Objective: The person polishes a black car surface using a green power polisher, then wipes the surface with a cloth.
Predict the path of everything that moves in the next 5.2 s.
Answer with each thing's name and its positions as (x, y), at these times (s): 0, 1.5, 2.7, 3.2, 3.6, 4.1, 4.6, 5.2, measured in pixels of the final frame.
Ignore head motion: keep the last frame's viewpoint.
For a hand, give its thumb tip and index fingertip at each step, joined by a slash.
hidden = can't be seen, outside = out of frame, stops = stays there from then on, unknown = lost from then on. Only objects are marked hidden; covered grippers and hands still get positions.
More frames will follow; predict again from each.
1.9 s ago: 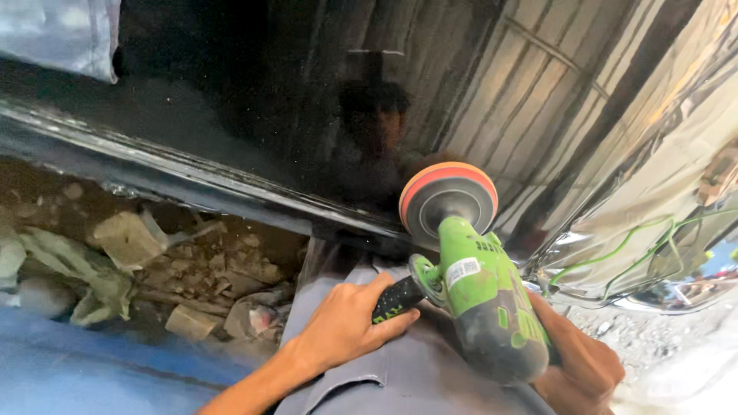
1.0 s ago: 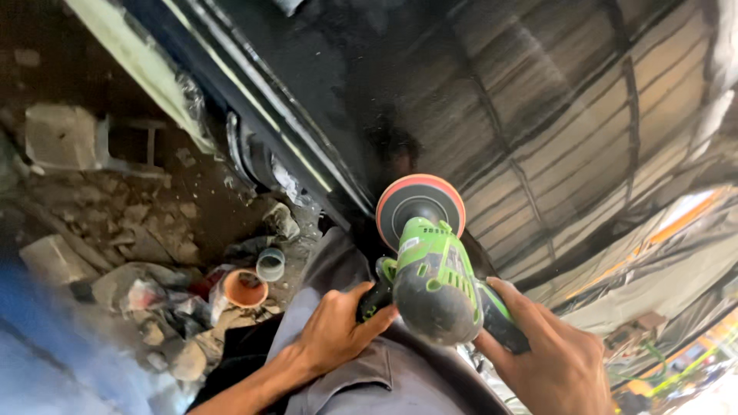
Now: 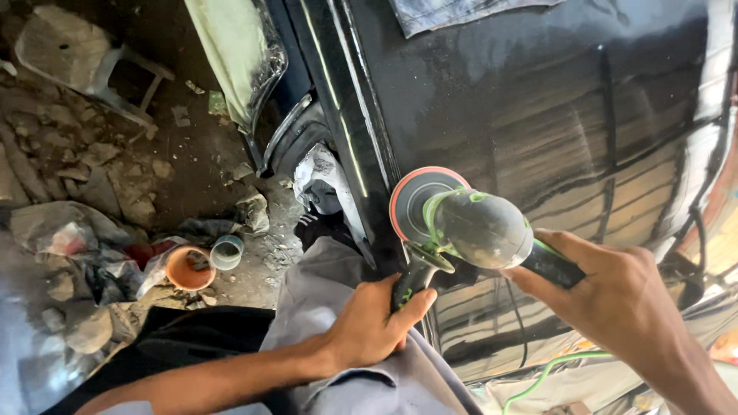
green power polisher: (461, 226) (460, 150) (466, 238) (461, 217) (461, 204) (461, 246) (466, 259) (459, 248)
left hand: (430, 295)/(413, 309) (428, 248)/(416, 266) (433, 323)/(420, 323) (425, 306)/(410, 312) (427, 300)/(412, 310) (429, 337)/(416, 338) (431, 344)/(422, 341) (425, 337)/(411, 343)
right hand: (512, 275)/(534, 227) (525, 198)/(561, 148) (518, 287)/(538, 233) (512, 265)/(540, 216) (517, 254)/(548, 202) (518, 300)/(533, 249) (520, 313)/(533, 259) (510, 299)/(534, 247)

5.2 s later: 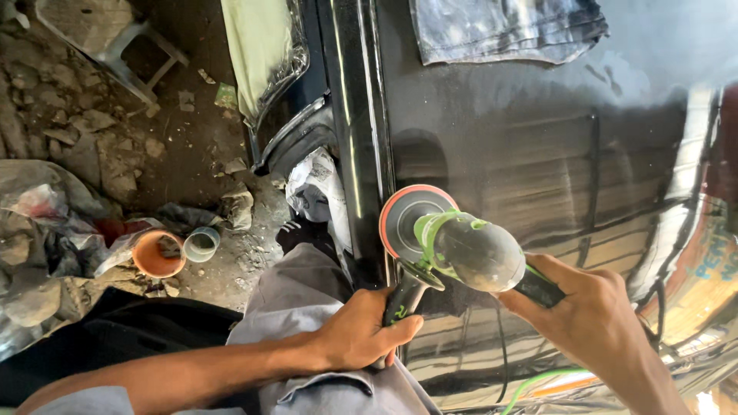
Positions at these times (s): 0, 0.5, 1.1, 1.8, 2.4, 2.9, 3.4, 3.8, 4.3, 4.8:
green power polisher: (457, 243) (458, 235) (480, 209) (486, 266) (479, 284) (491, 232) (524, 139) (540, 177) (570, 145) (574, 141)
left hand: (418, 323)/(400, 331) (419, 314)/(400, 321) (437, 288)/(413, 298) (443, 344)/(424, 347) (436, 362)/(417, 363) (442, 308)/(416, 316) (460, 213)/(436, 228) (478, 245)/(453, 258) (495, 211)/(472, 220) (503, 208)/(473, 219)
right hand: (499, 293)/(523, 249) (506, 285)/(523, 249) (521, 259)/(552, 232) (531, 325)/(551, 293) (515, 339)/(540, 298) (523, 285)/(555, 264) (549, 194)/(580, 172) (563, 233)/(582, 218) (588, 204)/(603, 194) (594, 202)/(605, 191)

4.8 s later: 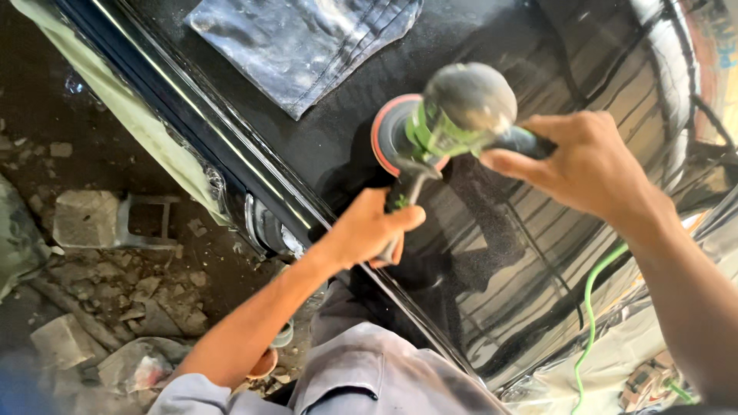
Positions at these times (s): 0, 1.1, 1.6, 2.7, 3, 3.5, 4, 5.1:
green power polisher: (445, 122) (492, 258) (468, 251) (494, 266) (486, 192) (478, 98) (487, 118) (506, 36)
left hand: (419, 216)/(403, 237) (444, 322)/(428, 323) (416, 287)/(378, 285) (451, 299)/(406, 308) (450, 237)/(413, 254) (438, 157)/(399, 196) (446, 172)/(420, 195) (473, 92)/(440, 140)
right hand: (494, 166)/(508, 143) (530, 314)/(550, 300) (485, 310)/(500, 294) (526, 328)/(547, 301) (526, 238)/(547, 210) (521, 137)/(538, 115) (531, 161)/(552, 140) (550, 75)/(566, 72)

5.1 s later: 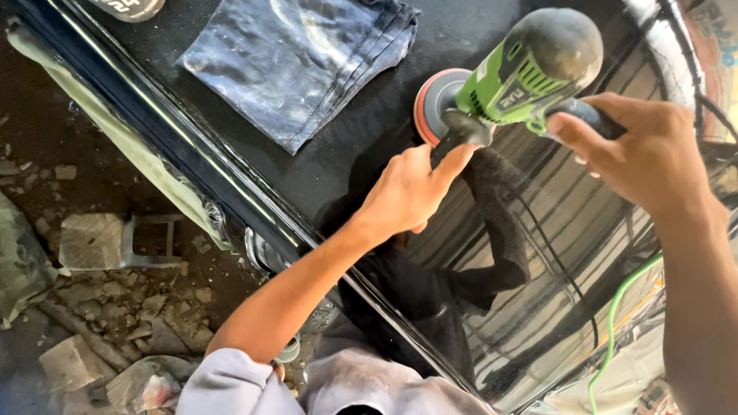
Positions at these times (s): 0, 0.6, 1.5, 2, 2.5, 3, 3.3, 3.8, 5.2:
green power polisher: (507, 85) (562, 82) (476, 159) (421, 169) (439, 157) (454, 119) (475, 104) (583, 1) (526, 171)
left hand: (473, 148)/(441, 187) (519, 145)/(473, 174) (439, 230)/(424, 235) (400, 241)/(396, 264) (414, 223)/(405, 253) (424, 192)/(411, 223) (442, 177)/(421, 213) (520, 55)/(478, 96) (473, 215)/(424, 234)
right hand: (555, 123)/(573, 115) (609, 127)/(623, 121) (527, 202)/(548, 175) (478, 204)/(493, 171) (491, 192)/(505, 166) (507, 157)/(517, 136) (525, 144)/(539, 127) (613, 40)/(621, 78) (548, 229)/(556, 217)

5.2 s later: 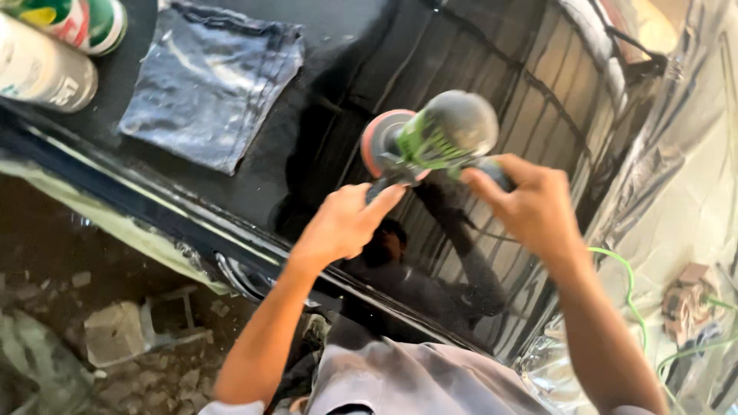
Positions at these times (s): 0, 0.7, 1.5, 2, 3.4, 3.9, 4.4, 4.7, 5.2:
green power polisher: (431, 138) (576, 260) (508, 254) (539, 326) (409, 309) (517, 376) (570, 409) (583, 403) (609, 377)
left hand: (402, 188)/(375, 221) (522, 277)/(481, 271) (458, 279)/(433, 267) (502, 337)/(477, 314) (351, 345)/(345, 329) (463, 387)/(436, 362) (535, 410)/(499, 386) (546, 403)/(505, 382) (574, 381)/(530, 370)
right hand: (470, 177)/(478, 167) (585, 306)/(579, 312) (523, 314)/(530, 297) (535, 383)/(531, 384) (459, 381)/(470, 339) outside/(537, 398) outside outside/(566, 414) (586, 401)/(597, 389)

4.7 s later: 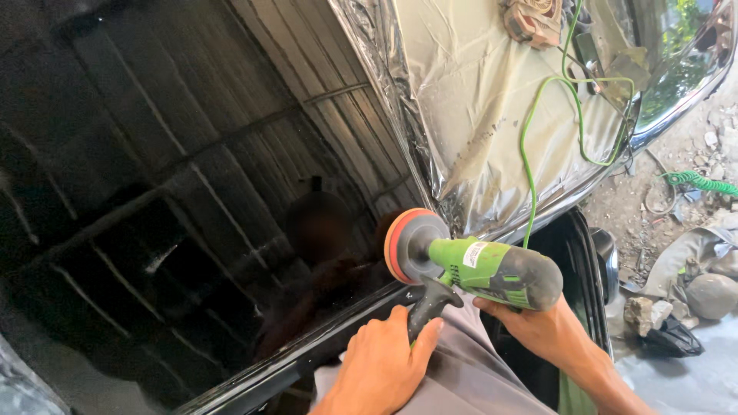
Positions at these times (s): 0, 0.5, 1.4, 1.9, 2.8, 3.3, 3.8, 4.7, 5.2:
green power polisher: (477, 266) (471, 228) (449, 176) (437, 130) (402, 22) outside outside (432, 137) (456, 257)
left hand: (434, 328)/(402, 333) (434, 289)/(405, 308) (417, 235)/(396, 263) (406, 190)/(385, 223) (370, 80)/(361, 127) outside/(332, 57) outside (414, 208)/(397, 235) (436, 334)/(418, 341)
right hand: (477, 303)/(480, 279) (474, 267)/(477, 241) (458, 212)/(459, 187) (446, 167)/(444, 138) (418, 66)/(419, 53) outside outside (447, 171)/(446, 143) (469, 289)/(465, 258)

